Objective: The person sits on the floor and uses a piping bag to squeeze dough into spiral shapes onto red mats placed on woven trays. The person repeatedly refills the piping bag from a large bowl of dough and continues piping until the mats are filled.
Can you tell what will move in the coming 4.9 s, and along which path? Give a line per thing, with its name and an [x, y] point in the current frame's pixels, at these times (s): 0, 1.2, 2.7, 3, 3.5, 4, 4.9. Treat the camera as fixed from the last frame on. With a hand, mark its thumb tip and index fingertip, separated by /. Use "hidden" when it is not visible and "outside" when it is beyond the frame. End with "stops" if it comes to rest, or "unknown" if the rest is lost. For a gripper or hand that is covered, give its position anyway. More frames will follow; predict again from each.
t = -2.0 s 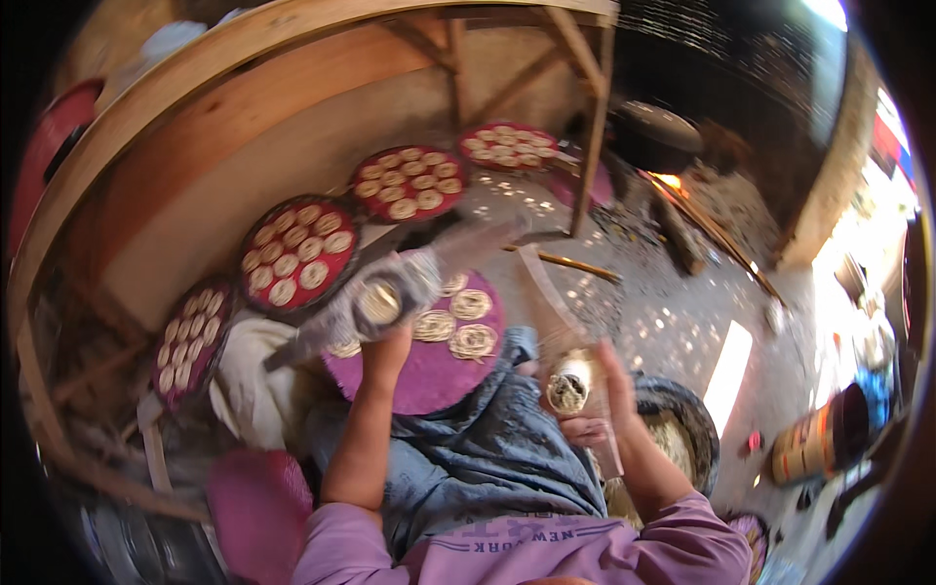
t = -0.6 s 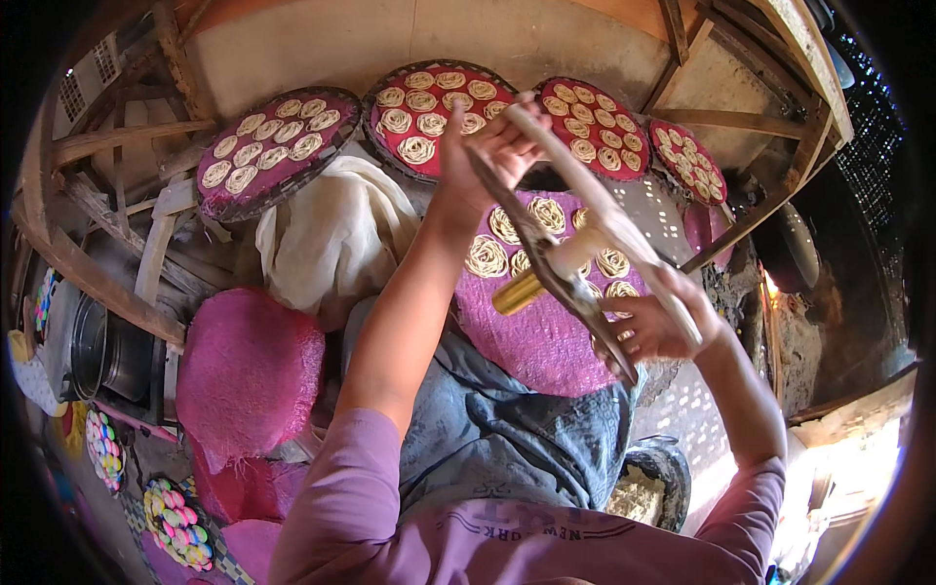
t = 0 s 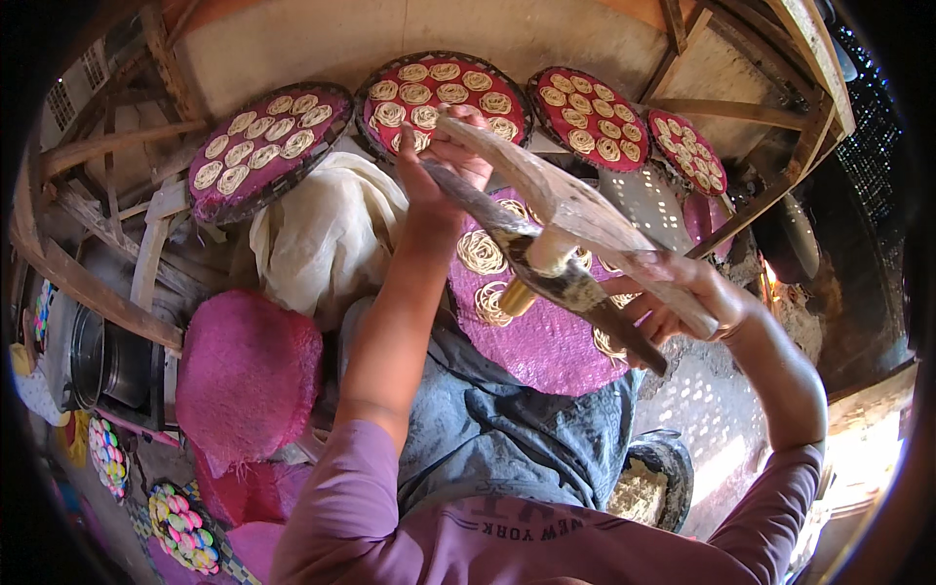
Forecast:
wooden press handle with brass barrel: [538, 272] [578, 276] [611, 318] [633, 332] [637, 339] [617, 336] [593, 336]
wooden press plunger: [573, 212] [604, 235] [633, 280] [655, 293] [656, 308] [628, 303] [672, 259]
left hand: [405, 117]/[438, 106] [457, 135]/[504, 135] [483, 168]/[528, 181] [496, 171]/[536, 180] [525, 194]/[543, 205] [493, 188]/[510, 204] [338, 88]/[389, 77]
right hand: [641, 254]/[604, 280] [660, 265]/[629, 293] [689, 307]/[654, 349] [711, 313]/[676, 361] [707, 328]/[680, 372] [665, 314]/[611, 330] [662, 427]/[609, 380]

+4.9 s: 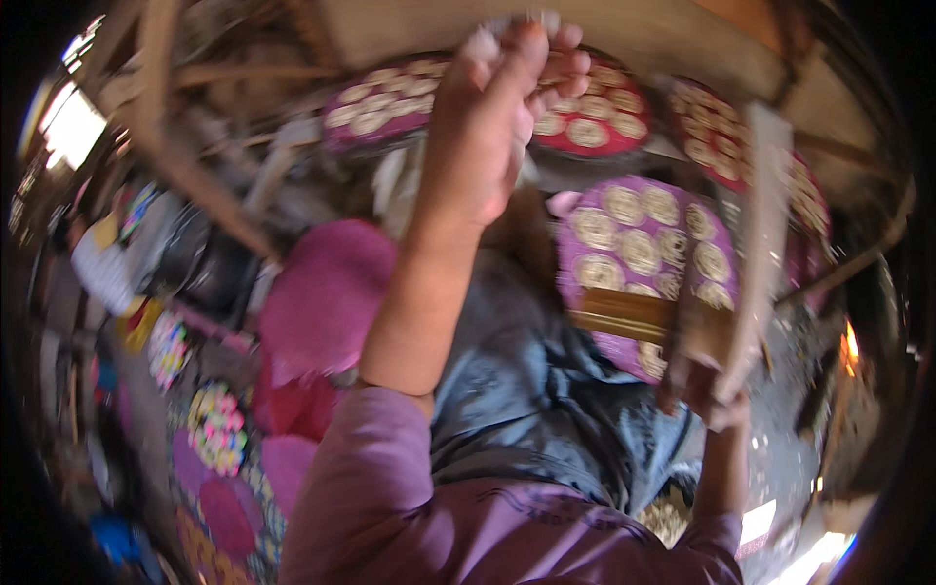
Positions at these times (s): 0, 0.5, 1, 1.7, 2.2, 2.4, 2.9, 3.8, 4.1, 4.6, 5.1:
wooden press handle with brass barrel: [676, 322] [839, 378] [845, 380] [844, 340] [845, 356] [844, 357] [849, 385] [829, 478] [826, 440] [774, 381] [754, 378]
wooden press plunger: [758, 263] [830, 415] [840, 417] [849, 383] [860, 388] [865, 390] [877, 396] [841, 493] [839, 456] [791, 399] [770, 394]
pink-purple mesh mat: [329, 295] [333, 302] [308, 324] [285, 406] [312, 409] stops
red mesh mat: [404, 303] [404, 303] [382, 281] [267, 351] [267, 351] [225, 335] [223, 189] [718, 100] [737, 174] [726, 203] [657, 276]
left hand: [500, 47]/[536, 49] [254, 341]/[259, 349] [234, 345]/[234, 350] [324, 392]/[319, 392] [294, 361]/[286, 348] [200, 332]/[198, 316] [226, 243]/[231, 206] [746, 18]/outside [827, 139]/[834, 107] [689, 83]/[685, 55] [612, 207]/[619, 185]
right hand: [716, 429]/[681, 369] [801, 438]/[801, 382] [810, 448]/[815, 391] [818, 420]/[815, 358] [827, 417]/[821, 349] [823, 415]/[817, 346] [799, 453]/[804, 374] [779, 517]/[810, 452] [782, 493]/[802, 419] [758, 438]/[750, 383] [744, 430]/[732, 381]

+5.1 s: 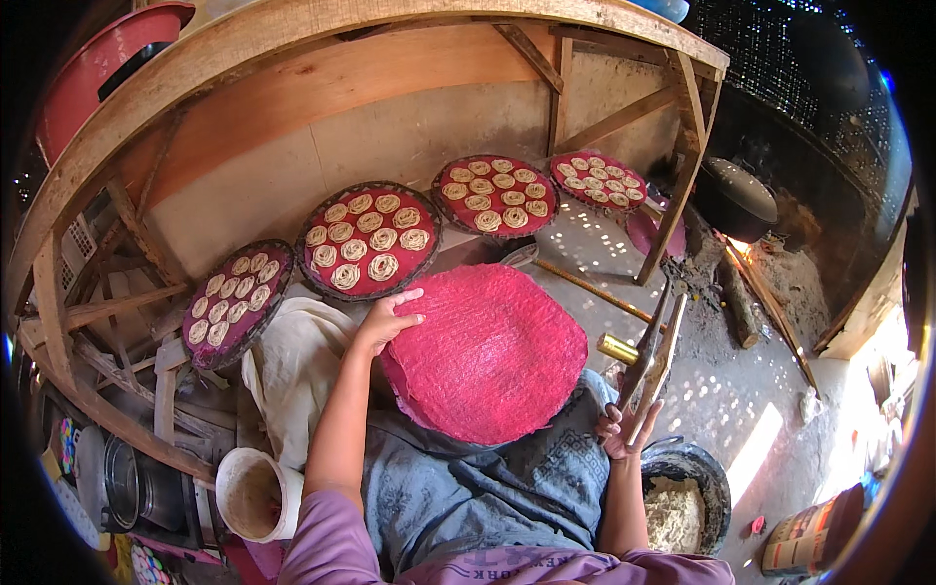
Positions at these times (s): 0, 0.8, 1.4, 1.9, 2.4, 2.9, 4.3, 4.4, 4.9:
wooden press handle with brass barrel: [641, 360] [648, 356] [426, 282] [414, 286] [425, 285] [430, 284] [435, 265] [437, 267] [455, 268]
wooden press plunger: [665, 358] [678, 348] [435, 249] [413, 259] [426, 260] [431, 256] [434, 242] [437, 245] [455, 246]
left hand: [422, 319]/[423, 296] [387, 330]/[367, 295] [314, 208]/[354, 212] [309, 242]/[330, 244] [323, 232]/[349, 236] [397, 259]/[421, 272] [330, 224]/[355, 227] [328, 223]/[354, 227] [339, 217]/[365, 228]
right hand: [664, 401]/[622, 377] [679, 397]/[630, 371] [479, 255]/[474, 298] [437, 259]/[433, 282] [454, 262]/[473, 296] [473, 273]/[480, 296] [457, 240]/[483, 274] [461, 238]/[485, 274] [476, 245]/[504, 271]

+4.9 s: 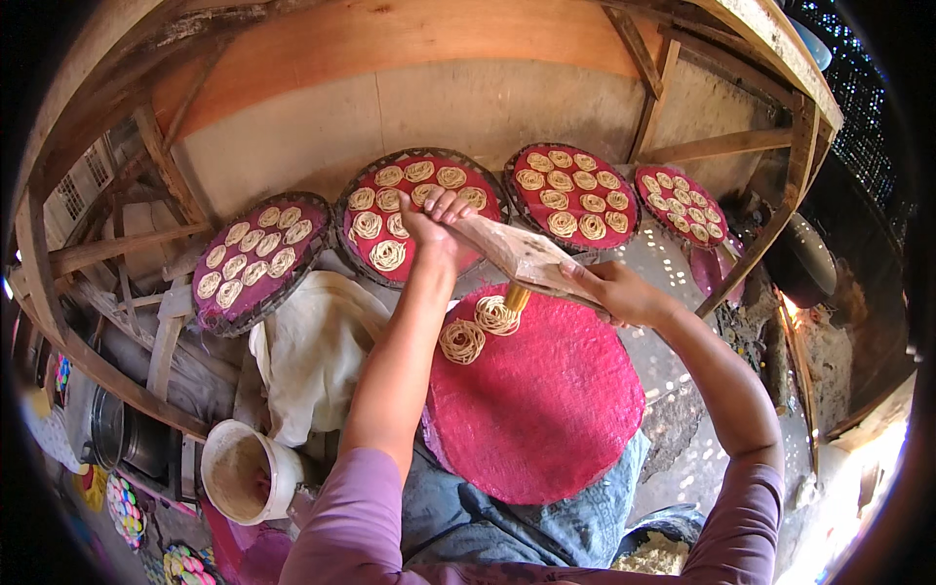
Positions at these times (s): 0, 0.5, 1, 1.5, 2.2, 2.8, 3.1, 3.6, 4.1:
wooden press handle with brass barrel: [524, 282] [527, 274] [524, 264] [540, 334] [645, 578] [629, 495] [657, 549] [751, 458] [754, 435]
wooden press plunger: [529, 256] [538, 244] [536, 237] [568, 299] outside outside [656, 557] [699, 528] [701, 518]
left hand: [393, 187]/[423, 207] [500, 234]/[513, 257] [496, 245]/[502, 262] [486, 337]/[483, 291] [627, 581]/[613, 580] [632, 523]/[637, 507] [668, 564]/[690, 528] [758, 463]/[754, 459] [762, 443]/[746, 451]
right hand: [561, 267]/[579, 299] [583, 267]/[582, 295] [575, 261]/[572, 278] [626, 353]/[604, 354] outside/[655, 574] [754, 560]/[762, 552] [680, 579]/[680, 573] outside outside

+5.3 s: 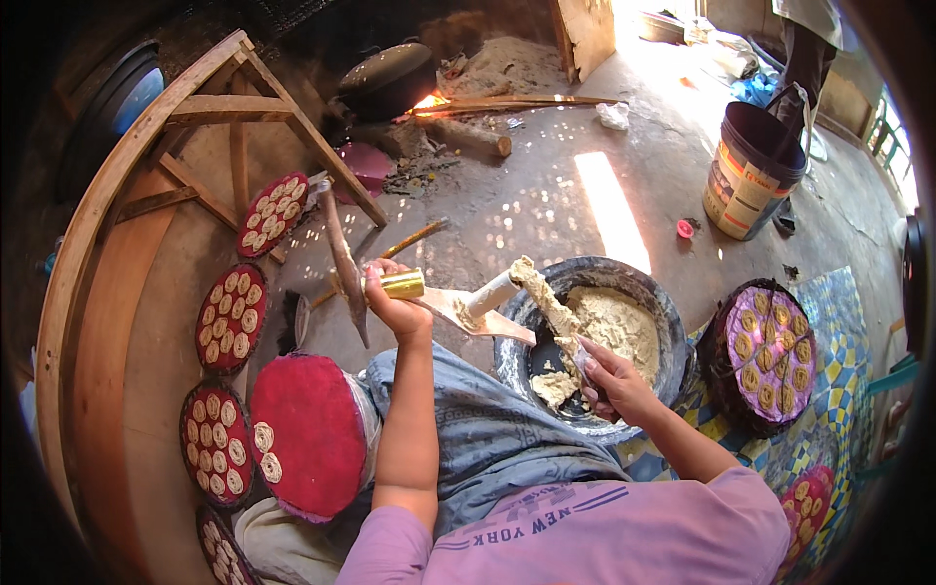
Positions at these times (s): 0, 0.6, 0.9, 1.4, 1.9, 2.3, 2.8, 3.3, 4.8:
wooden press handle with brass barrel: [358, 281] [390, 241] [372, 239] [271, 331] [360, 333] [285, 219] [259, 388] [227, 524] outside
wooden press plunger: [465, 307] [454, 380] [448, 382] [419, 288] [425, 270] [295, 366] [189, 452] [198, 488] [351, 576]
dough-covered spatula: [556, 314] [523, 346] [507, 350] [495, 322] [483, 353] [455, 253] [246, 378] [194, 510] hidden
left hand: [369, 267]/[383, 269] [397, 246]/[421, 269] [377, 249]/[406, 269] [276, 303]/[301, 293] [366, 288]/[345, 274] [309, 220]/[287, 197] [251, 360]/[235, 365] [231, 508]/[222, 509] outside
right hand: [588, 365]/[575, 340] [604, 348]/[568, 332] [603, 338]/[556, 328] [548, 356]/[535, 338] [517, 368]/[495, 353] [552, 299]/[531, 272] [363, 318]/[332, 308] [258, 458]/[220, 458] [435, 414]/[443, 425]

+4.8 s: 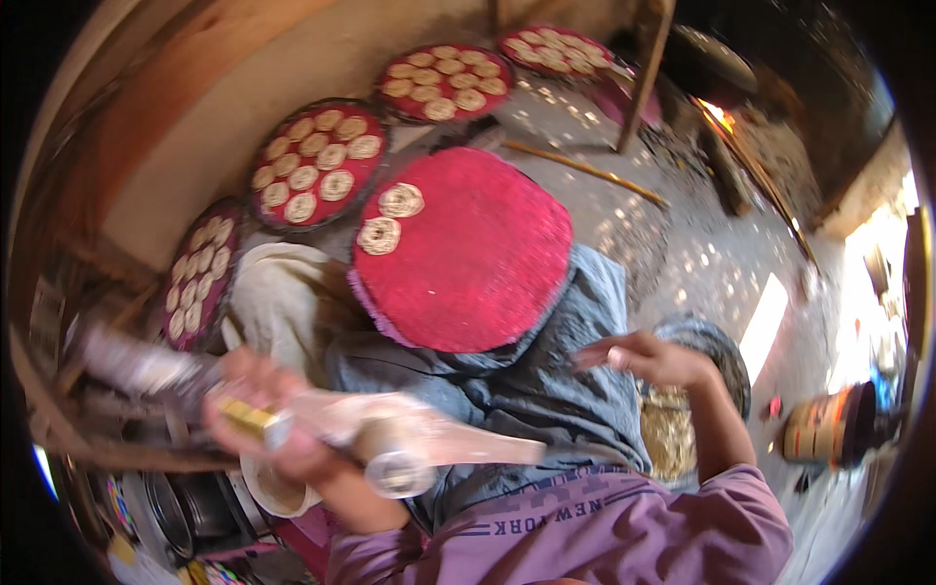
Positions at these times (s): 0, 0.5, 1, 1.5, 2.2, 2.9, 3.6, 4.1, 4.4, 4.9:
wooden press handle with brass barrel: [202, 398] [373, 333] [433, 277] [435, 128] [426, 123] [441, 123] [476, 125] [479, 137] [502, 138] [528, 152]
wooden press plunger: [388, 431] [476, 195] [432, 222] [449, 82] [428, 93] [450, 93] [479, 98] [481, 113] [510, 112] [531, 124]
left hand: [211, 400]/[236, 398] [411, 342]/[372, 293] [473, 293]/[459, 227] [318, 85]/[351, 57] [309, 100]/[330, 85] [331, 85]/[350, 75] [365, 88]/[374, 83] [374, 93]/[385, 95] [389, 86]/[403, 85] [407, 102]/[413, 102]
right hand: [622, 354]/[593, 362] [503, 235]/[464, 204] [492, 236]/[468, 223] [491, 75]/[501, 144] [462, 88]/[492, 132] [490, 91]/[503, 137] [513, 89]/[543, 135] [513, 112]/[540, 151] [550, 105]/[568, 159] [564, 114]/[590, 167]

